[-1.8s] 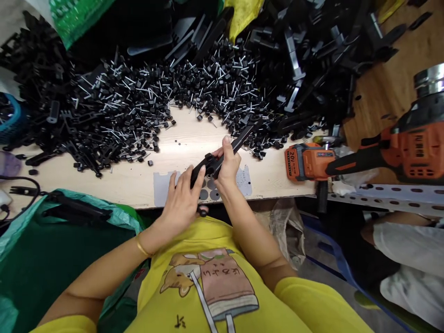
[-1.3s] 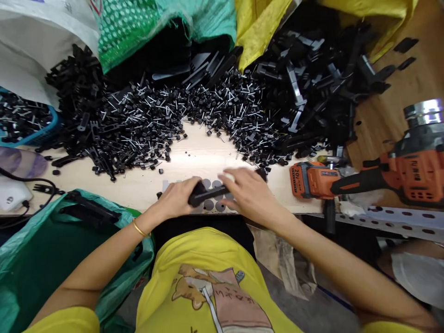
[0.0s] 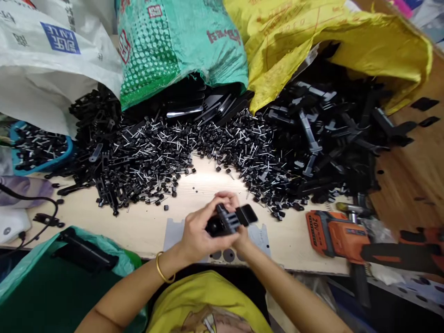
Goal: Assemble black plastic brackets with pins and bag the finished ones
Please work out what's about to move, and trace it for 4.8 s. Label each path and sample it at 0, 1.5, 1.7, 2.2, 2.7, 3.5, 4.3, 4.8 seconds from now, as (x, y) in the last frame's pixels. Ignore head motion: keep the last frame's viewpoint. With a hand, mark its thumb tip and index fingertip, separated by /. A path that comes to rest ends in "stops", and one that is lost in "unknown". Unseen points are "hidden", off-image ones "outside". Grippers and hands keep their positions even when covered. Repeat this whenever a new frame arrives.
folded black plastic bracket: (228, 220) (214, 178) stops
black plastic bracket channel body: hidden (247, 176) (230, 212) (230, 220) (234, 221) (233, 221) (219, 220) (216, 213)
black ball-end link: hidden (205, 221) (210, 224) (218, 218) (223, 216) (223, 214) (203, 212) (206, 243)
black forked bracket arm: hidden hidden hidden hidden hidden hidden (321, 157) (301, 169)
left hand: (239, 239)/(230, 204) (203, 228)/(206, 218) (211, 228)/(210, 217) (220, 221)/(219, 210) (223, 219)/(222, 209) (226, 216)/(229, 208) (206, 214)/(210, 201) (214, 219)/(214, 214)
right hand: (224, 208)/(217, 196) (241, 184)/(247, 169) (231, 219)/(234, 210) (229, 226)/(228, 212) (233, 227)/(229, 211) (232, 228)/(228, 209) (308, 163)/(313, 156) (298, 179)/(297, 182)

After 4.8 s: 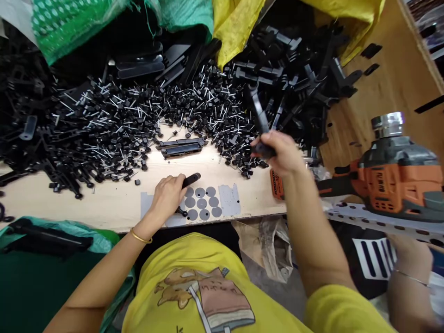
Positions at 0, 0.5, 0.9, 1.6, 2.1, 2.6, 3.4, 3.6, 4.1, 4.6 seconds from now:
black plastic bracket channel body: (187, 181) (192, 195) (191, 207) (196, 214) (196, 212) (185, 191) (193, 194) (192, 190) (186, 189) (186, 189)
black ball-end link: (180, 210) (202, 235) (204, 244) (202, 257) (203, 257) (171, 216) (171, 215) (171, 211) (171, 204) (171, 204)
black forked bracket arm: (261, 125) (215, 167) (217, 173) (220, 184) (219, 184) (215, 186) (224, 197) stops
metal pin with black knob: hidden hidden hidden hidden hidden hidden hidden hidden (144, 170) (158, 182)
metal pin with black knob: hidden hidden hidden hidden hidden hidden hidden (228, 162) (229, 149) (212, 182)
left hand: (187, 187)/(186, 183) (197, 200)/(197, 199) (195, 209)/(196, 206) (195, 220)/(196, 216) (194, 224)/(197, 209) (177, 193)/(186, 182) (181, 193)/(194, 188) (186, 192)/(200, 187) (143, 177)/(146, 169) (161, 185)/(156, 179)
right hand: (258, 135)/(258, 139) (203, 171)/(206, 178) (203, 180)/(205, 189) (202, 190)/(203, 199) (203, 189)/(205, 198) (209, 205)/(213, 205) (204, 194)/(202, 187) (226, 164)/(224, 161) (228, 151)/(227, 149) (210, 185)/(213, 181)

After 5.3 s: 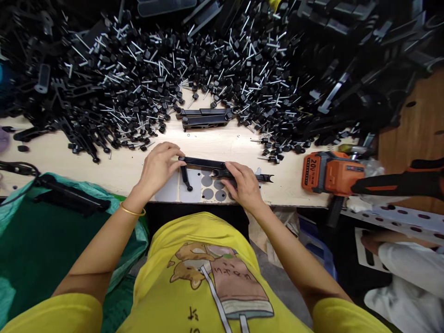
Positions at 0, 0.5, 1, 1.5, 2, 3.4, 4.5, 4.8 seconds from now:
black plastic bracket channel body: (203, 164) (201, 163) (201, 161) (204, 163) (200, 178) (223, 212) (201, 138) (201, 138)
black ball-end link: (186, 177) (185, 177) (186, 176) (186, 177) (162, 171) hidden hidden hidden
black forked bracket arm: (244, 176) (244, 175) (244, 173) (245, 173) (238, 186) hidden hidden hidden
black plastic bracket channel body: hidden hidden hidden hidden hidden hidden (274, 33) (214, 174)
left hand: (184, 162)/(183, 159) (187, 165)/(182, 161) (183, 162)/(183, 159) (182, 164)/(188, 153) (196, 180)/(211, 165) (228, 223)/(233, 183) (161, 141)/(165, 126) (92, 123)/(98, 118)
right hand: (223, 179)/(223, 163) (224, 176)/(220, 163) (225, 174)/(223, 160) (226, 175)/(222, 161) (212, 191)/(213, 169) (194, 191)/(186, 173) (262, 49)/(258, 29) (218, 177)/(219, 176)

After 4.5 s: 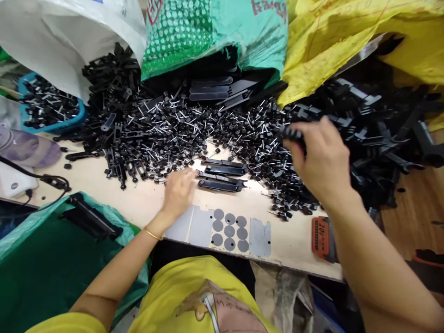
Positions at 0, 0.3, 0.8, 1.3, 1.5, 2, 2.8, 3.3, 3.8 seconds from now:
black plastic bracket channel body: (294, 135) (229, 219) (226, 213) (229, 215) (230, 216) (232, 216) (230, 214) (231, 221) (231, 218)
black ball-end link: hidden (134, 149) (211, 209) (219, 210) stops
left hand: (191, 182)/(197, 171) (137, 154)/(142, 151) (215, 213)/(217, 204) (219, 213)/(219, 204) (219, 213)/(220, 205) (220, 213)/(219, 207) (223, 213)/(225, 208) (225, 211)/(226, 202) (226, 211)/(227, 203)
right hand: (285, 142)/(282, 129) (233, 223)/(235, 222) (221, 216)/(223, 204) (224, 216)/(225, 202) (226, 218)/(225, 203) (227, 219)/(226, 204) (227, 219)/(226, 201) (231, 228)/(233, 205) (231, 228)/(233, 203)

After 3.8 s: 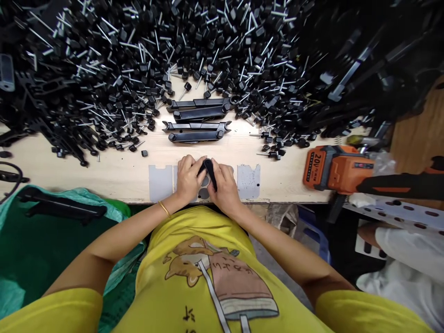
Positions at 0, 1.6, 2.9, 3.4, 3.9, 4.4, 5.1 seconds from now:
black plastic bracket channel body: (210, 173) (209, 170) (212, 179) (212, 187) (209, 176) (208, 175) (208, 167)
black ball-end link: (201, 168) (187, 179) (208, 217) (204, 226) hidden hidden (184, 191)
black forked bracket arm: hidden (319, 128) (277, 183) (258, 182) (252, 173) (248, 171) (242, 176)
left hand: (205, 167)/(206, 157) (191, 172)/(183, 154) (204, 185)/(206, 176) (202, 194)/(206, 183) (200, 174)/(204, 173) (211, 193)/(211, 168) (216, 187)/(216, 163)
right hand: (212, 182)/(210, 156) (326, 108)/(330, 121) (238, 150)/(223, 167) (231, 157)/(225, 174) (229, 166)/(223, 176) (217, 185)/(216, 170) (250, 163)/(251, 153)

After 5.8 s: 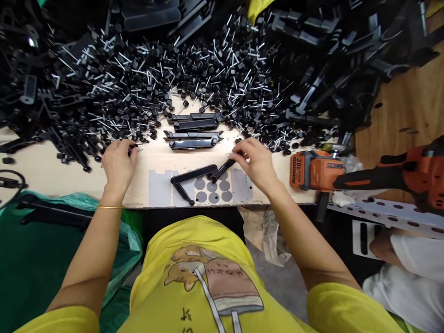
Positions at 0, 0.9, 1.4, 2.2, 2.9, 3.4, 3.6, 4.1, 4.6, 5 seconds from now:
black plastic bracket channel body: (194, 174) (193, 173) (189, 172) (187, 171) (186, 172) (186, 174) (178, 178) (179, 171) stops
black ball-end link: (183, 192) (183, 192) (183, 192) (172, 189) (166, 183) (167, 185) (163, 189) (171, 178) stops
black forked bracket arm: (228, 164) (227, 164) (224, 162) (226, 175) (218, 191) (212, 193) (195, 207) (198, 196) (200, 197) (204, 198)
metal pin with black knob: (135, 146) (167, 173) (165, 178) (165, 172) (164, 165) (164, 165) hidden hidden hidden hidden
metal pin with black knob: (232, 154) (212, 171) hidden hidden hidden hidden hidden hidden hidden hidden
left hand: (136, 149)/(135, 146) (169, 171)/(164, 169) (169, 180)/(164, 175) (168, 174)/(167, 169) (169, 168)/(167, 163) (167, 172)/(166, 164) (166, 180)/(155, 159) (175, 186)/(167, 167) stops
right hand: (232, 151)/(232, 153) (213, 175)/(210, 175) (206, 164)/(204, 162) (205, 183)/(205, 161) (201, 187)/(206, 175) (204, 190)/(207, 173) (192, 192)/(189, 171) (185, 177)/(167, 164) stops

